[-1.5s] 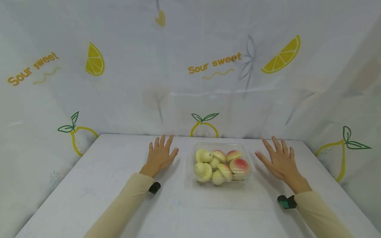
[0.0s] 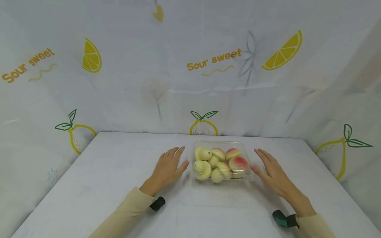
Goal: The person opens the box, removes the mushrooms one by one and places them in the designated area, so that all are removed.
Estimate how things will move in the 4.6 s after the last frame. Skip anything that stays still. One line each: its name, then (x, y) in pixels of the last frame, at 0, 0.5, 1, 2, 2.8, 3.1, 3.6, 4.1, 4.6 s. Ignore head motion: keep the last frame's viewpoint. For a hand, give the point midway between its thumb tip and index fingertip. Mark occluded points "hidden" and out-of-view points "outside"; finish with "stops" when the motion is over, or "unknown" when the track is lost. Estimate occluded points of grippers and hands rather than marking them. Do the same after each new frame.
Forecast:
left hand: (190, 155) (193, 160) (195, 164) (196, 165) (196, 171) (197, 174) stops
right hand: (258, 158) (255, 164) (253, 167) (253, 171) (253, 176) (254, 178) (256, 178) stops

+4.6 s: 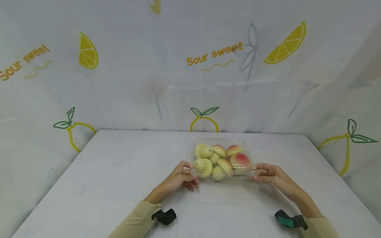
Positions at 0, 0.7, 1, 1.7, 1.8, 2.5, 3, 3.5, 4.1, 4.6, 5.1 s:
left hand: (199, 173) (198, 173) (198, 173) (198, 173) (197, 173) (197, 172) (197, 173) (197, 175) (197, 175) (197, 170) (196, 164)
right hand: (259, 174) (260, 175) (260, 174) (260, 175) (260, 174) (259, 176) (258, 177) (258, 175) (259, 173) (257, 168) (256, 166)

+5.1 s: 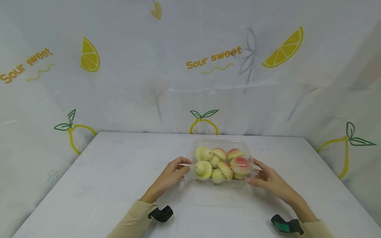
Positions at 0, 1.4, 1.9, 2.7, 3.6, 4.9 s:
left hand: (195, 166) (198, 142) (198, 144) (198, 150) (202, 160) (209, 169)

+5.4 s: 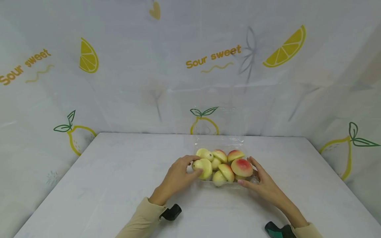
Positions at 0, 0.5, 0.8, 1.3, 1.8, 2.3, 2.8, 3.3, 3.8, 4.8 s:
yellow toy mushroom with red cap: (202, 169) (200, 165) (198, 165) (195, 166) (190, 167) (189, 165) (181, 156) (172, 150) (169, 149) (168, 149)
left hand: (205, 165) (202, 162) (200, 164) (194, 163) (193, 166) (194, 165) (187, 154) (177, 149) (173, 146) (172, 145)

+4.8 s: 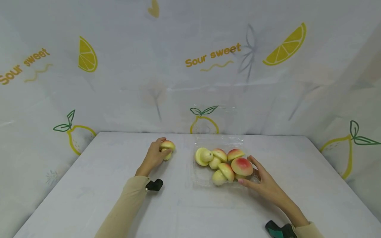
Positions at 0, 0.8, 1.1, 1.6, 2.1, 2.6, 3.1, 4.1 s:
left hand: (171, 145) (170, 144) (174, 144) (185, 145) (197, 151) (205, 154) (211, 155) (214, 157)

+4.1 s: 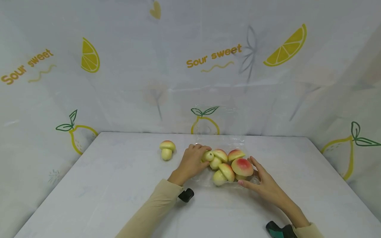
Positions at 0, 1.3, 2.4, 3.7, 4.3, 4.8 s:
yellow toy mushroom with red cap: (207, 156) (204, 156) (208, 160) (207, 160) (199, 153) (189, 149)
left hand: (215, 158) (210, 155) (211, 161) (209, 161) (203, 152) (194, 149)

